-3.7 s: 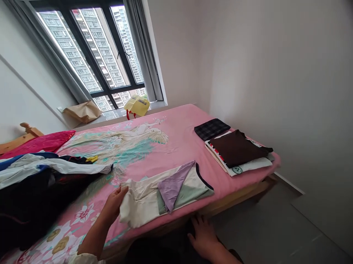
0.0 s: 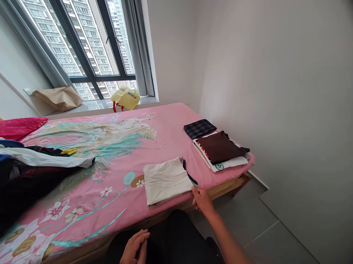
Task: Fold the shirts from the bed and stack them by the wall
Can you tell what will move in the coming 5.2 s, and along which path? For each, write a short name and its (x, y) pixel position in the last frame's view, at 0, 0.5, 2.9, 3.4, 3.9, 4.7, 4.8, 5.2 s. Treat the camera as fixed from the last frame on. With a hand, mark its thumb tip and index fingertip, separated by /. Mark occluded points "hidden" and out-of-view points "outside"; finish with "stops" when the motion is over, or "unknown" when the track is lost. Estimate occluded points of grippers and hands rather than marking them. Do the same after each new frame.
cream shirt with dark collar: (168, 181) (167, 180) (161, 156) (158, 190) stops
left hand: (147, 239)/(150, 231) (151, 186)/(158, 180) (154, 174)/(162, 162) (141, 208)/(143, 205) (138, 179)/(137, 187) stops
right hand: (194, 187)/(192, 196) (186, 181)/(186, 189) (170, 152)/(158, 153) (179, 162)/(177, 163) unknown

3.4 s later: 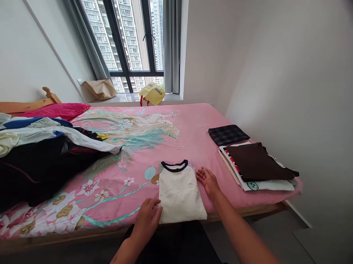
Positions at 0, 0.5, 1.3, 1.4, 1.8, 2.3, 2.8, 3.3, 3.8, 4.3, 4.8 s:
left hand: (161, 208)/(163, 204) (160, 176)/(157, 183) (162, 176)/(156, 184) (162, 177)/(156, 184) (162, 177)/(156, 183) (160, 176)/(155, 181) (160, 173)/(157, 180) (161, 180)/(155, 187) (161, 186)/(155, 195) (162, 194)/(155, 202) (161, 197)/(154, 206)

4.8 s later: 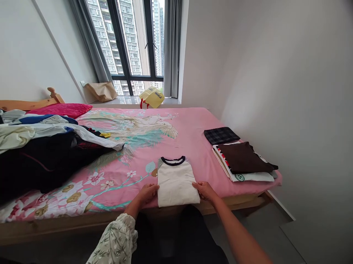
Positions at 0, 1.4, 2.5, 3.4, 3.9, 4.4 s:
cream shirt with dark collar: (176, 183) (177, 185) (177, 186) (163, 230) (173, 175) (169, 180)
left hand: (161, 185)/(154, 192) (163, 201)/(159, 205) (159, 204)/(164, 206) (151, 238)/(149, 227) (153, 177)/(151, 169) (155, 175)/(161, 169)
right hand: (192, 183)/(199, 189) (196, 199)/(198, 201) (190, 199)/(192, 199) unknown

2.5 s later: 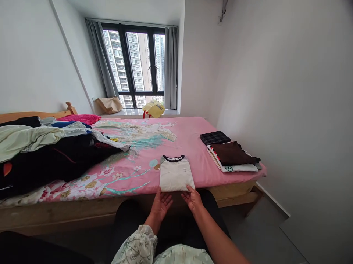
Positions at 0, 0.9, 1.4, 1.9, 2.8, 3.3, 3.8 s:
cream shirt with dark collar: (176, 175) (164, 200) (172, 166) (169, 169) stops
left hand: (161, 188)/(165, 190) (155, 203)/(153, 200) (157, 165)/(154, 161) (158, 167)/(162, 163) (162, 168)/(160, 162) (165, 179)/(166, 169) (150, 190)/(150, 188)

